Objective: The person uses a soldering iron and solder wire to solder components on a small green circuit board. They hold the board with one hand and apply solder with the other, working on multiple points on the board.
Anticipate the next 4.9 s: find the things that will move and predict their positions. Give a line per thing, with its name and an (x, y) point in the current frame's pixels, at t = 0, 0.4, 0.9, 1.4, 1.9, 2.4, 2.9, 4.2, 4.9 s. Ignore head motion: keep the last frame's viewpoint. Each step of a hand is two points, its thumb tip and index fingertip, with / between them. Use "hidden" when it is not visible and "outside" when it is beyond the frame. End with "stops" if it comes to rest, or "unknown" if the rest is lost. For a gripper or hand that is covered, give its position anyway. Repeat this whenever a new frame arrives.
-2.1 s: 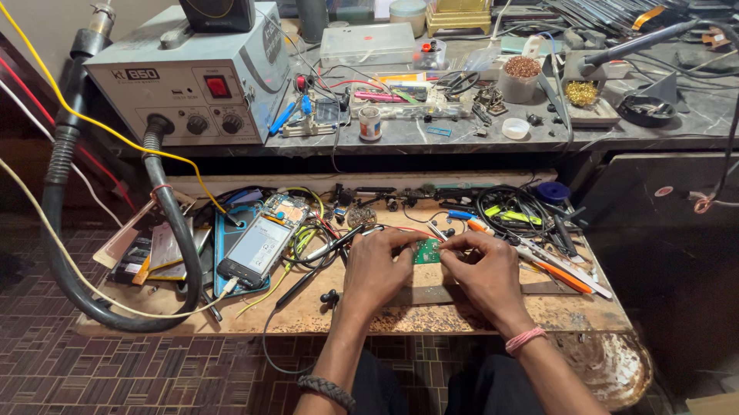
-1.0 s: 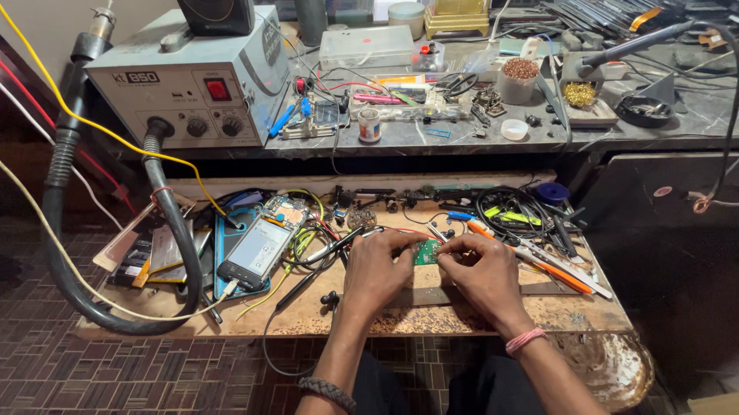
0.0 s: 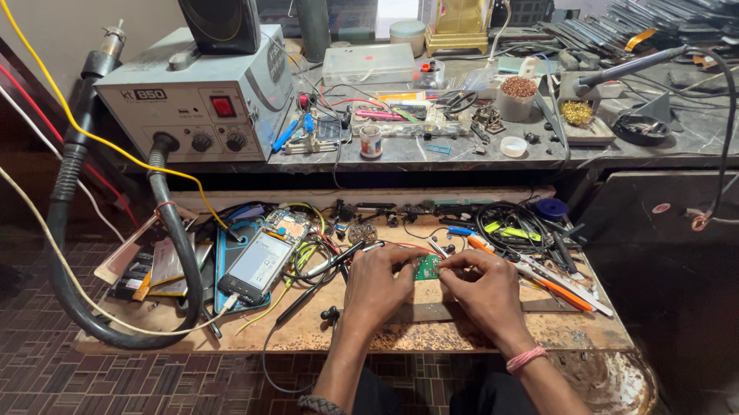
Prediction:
right hand: (444, 271)/(442, 266) (443, 270)/(443, 266) (443, 273)/(443, 266) (449, 264)/(449, 259) (445, 266)/(445, 261) (450, 261)/(451, 256) (444, 267)/(443, 260) (474, 258)/(476, 231) (462, 267)/(456, 256)

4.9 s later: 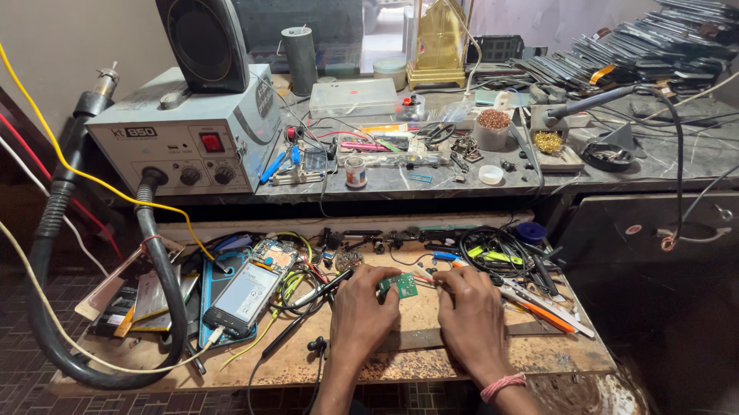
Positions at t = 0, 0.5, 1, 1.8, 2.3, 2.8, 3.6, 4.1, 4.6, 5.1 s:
orange-handled cutter: (520, 302) (520, 299) (510, 292) (505, 290) stops
left hand: (393, 291)/(396, 275) (391, 297)/(395, 292) (398, 299)/(399, 294) (400, 257)/(400, 250) (414, 254)/(404, 236) (403, 232)/(394, 229) (406, 313)/(407, 293) (397, 298)/(395, 291) (414, 293)/(415, 272) (392, 290)/(387, 285)
right hand: (442, 289)/(436, 278) (469, 289)/(477, 265) (468, 290)/(467, 267) (463, 286)/(463, 266) (464, 284)/(465, 269) (462, 284)/(463, 269) (461, 284)/(464, 267) (452, 285)/(455, 271) (452, 291)/(438, 282) (444, 296)/(437, 289)

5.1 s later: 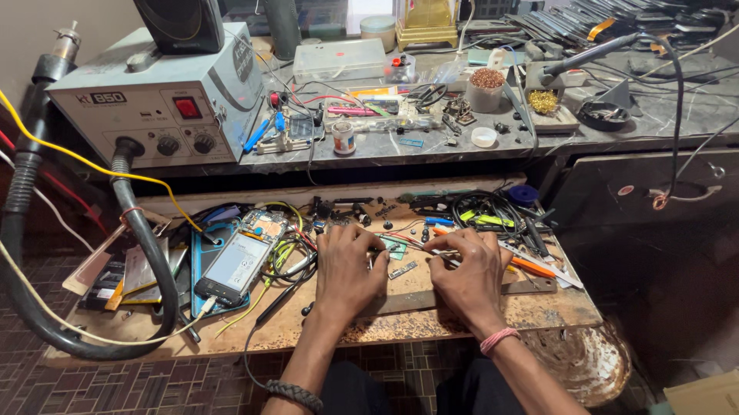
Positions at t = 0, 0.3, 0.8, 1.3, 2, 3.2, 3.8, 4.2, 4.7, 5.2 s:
blue-handled soldering iron: (590, 54) (590, 54) (590, 54) (590, 54) (590, 54) (581, 53) (647, 44) (559, 208) (478, 224) (492, 253)
orange-handled cutter: (497, 254) (495, 254) (495, 255) (497, 255) (496, 255) (445, 238) stops
left hand: (383, 258)/(378, 252) (381, 242)/(374, 240) (384, 258)/(398, 243) (388, 253)/(384, 233) (400, 272)/(392, 266) (386, 274)/(388, 263) (387, 271)/(385, 263) (378, 265)/(386, 262) (388, 272)/(388, 271) (375, 258)/(383, 258)
right hand: (437, 261)/(430, 254) (453, 251)/(446, 240) (444, 253)/(438, 247) (432, 253)/(432, 246) (453, 244)/(454, 240) (612, 21)/(605, 36) (690, 59)/(683, 69) (611, 168)/(606, 183) (514, 218)/(512, 218) (470, 243)/(474, 239)

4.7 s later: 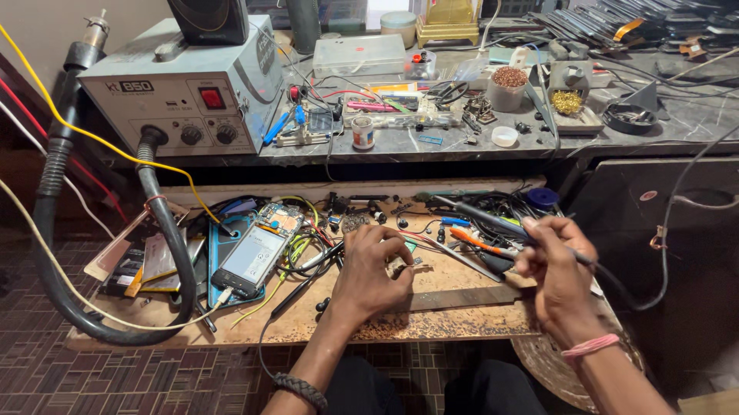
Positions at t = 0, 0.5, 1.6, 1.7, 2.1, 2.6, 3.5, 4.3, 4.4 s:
blue-handled soldering iron: (499, 224) (513, 254) (529, 261) (529, 262) (532, 260) (531, 260) (536, 266) (523, 277) (523, 275)
left hand: (405, 269)/(405, 267) (392, 254)/(400, 254) (422, 277)/(414, 271) (425, 275)/(414, 271) (421, 275)/(417, 270) (401, 257)/(419, 237) (418, 279)/(426, 263) (423, 274)/(414, 267) (425, 273)/(416, 266)
right hand: (537, 219)/(535, 219) (490, 243)/(494, 239) (499, 244)/(485, 228) (501, 244)/(483, 230) (509, 245)/(485, 233) (506, 244)/(484, 231) (473, 270)/(480, 276) (462, 258)/(464, 249) (461, 259)/(465, 254)

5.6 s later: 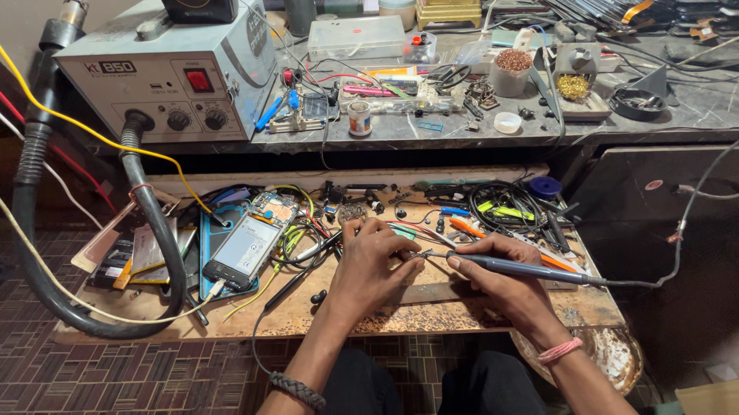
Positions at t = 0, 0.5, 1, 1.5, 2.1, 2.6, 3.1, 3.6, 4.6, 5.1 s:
left hand: (425, 266)/(416, 254) (425, 266)/(418, 250) (425, 266)/(417, 252) (423, 267)/(417, 250) (406, 264)/(413, 248) (406, 261)/(413, 247) (408, 262)/(413, 247) (407, 262)/(413, 248) (405, 261)/(413, 251) (397, 254)/(391, 247)
right hand: (454, 263)/(455, 255) (454, 262)/(455, 254) (453, 262)/(454, 256) (457, 257)/(459, 252) (458, 262)/(458, 257) (455, 264)/(454, 258) (458, 262)/(458, 258) (454, 263)/(456, 260) (465, 257)/(467, 256) (471, 249)/(470, 249)

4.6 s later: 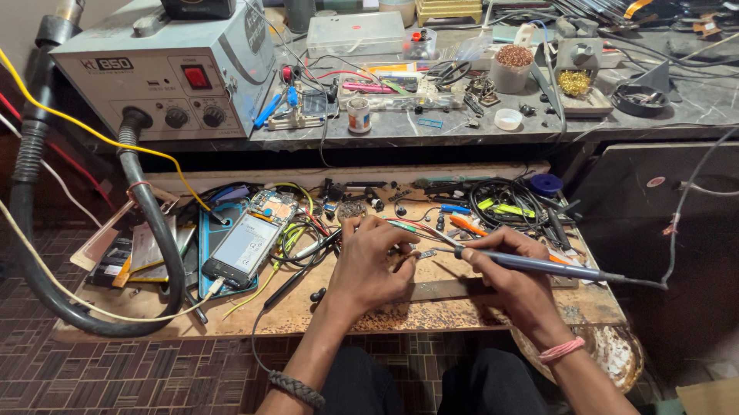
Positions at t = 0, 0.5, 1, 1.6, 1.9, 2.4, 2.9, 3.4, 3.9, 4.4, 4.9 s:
narrow circuit strip: hidden hidden hidden (419, 246) (419, 244) (419, 260) (422, 265) stops
left hand: (405, 259)/(413, 248) (397, 252)/(391, 245) (400, 248)/(398, 244) (411, 249)/(414, 244) (410, 250)/(414, 243) (418, 267)/(416, 260) (406, 263)/(408, 259) (416, 270)/(413, 264) stops

